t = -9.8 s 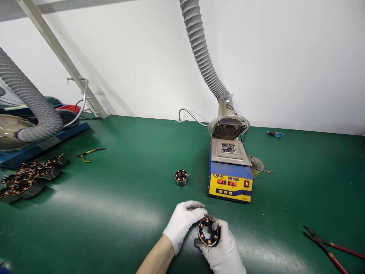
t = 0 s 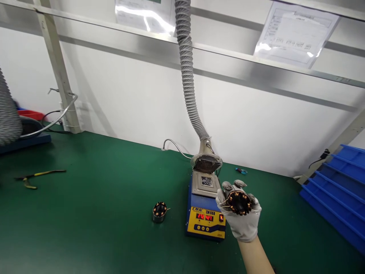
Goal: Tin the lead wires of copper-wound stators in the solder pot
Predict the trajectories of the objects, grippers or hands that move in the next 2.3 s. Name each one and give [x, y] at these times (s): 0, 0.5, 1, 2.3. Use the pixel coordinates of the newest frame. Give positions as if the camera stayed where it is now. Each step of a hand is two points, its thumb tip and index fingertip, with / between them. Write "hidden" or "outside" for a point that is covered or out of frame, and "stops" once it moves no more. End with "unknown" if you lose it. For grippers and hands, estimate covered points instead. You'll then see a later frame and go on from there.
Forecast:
copper-wound stator: [240, 203] [237, 239] [217, 265] outside
right hand: [248, 189]/[230, 179] [252, 230]/[246, 221] [226, 238]/[210, 235] outside

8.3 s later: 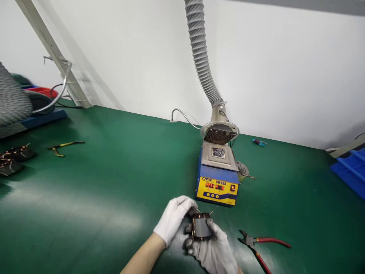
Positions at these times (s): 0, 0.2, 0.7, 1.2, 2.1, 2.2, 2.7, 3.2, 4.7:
copper-wound stator: [201, 226] [205, 222] [202, 224] [209, 220] [203, 231] [202, 229] [200, 229] [197, 228] [197, 228]
left hand: [191, 198]/[195, 205] [201, 243]/[203, 202] [197, 206]/[200, 202] [203, 222]/[201, 198] [186, 194]/[189, 191] [202, 209]/[200, 205] [204, 210]/[205, 205] [197, 208]/[194, 203] [183, 194]/[181, 190]
right hand: [206, 218]/[192, 218] [212, 212]/[194, 213] [207, 218]/[196, 215] [213, 210]/[196, 209] [207, 220]/[190, 220] [206, 219]/[193, 222] [186, 235]/[198, 226] [185, 236]/[192, 223] [189, 233]/[198, 212]

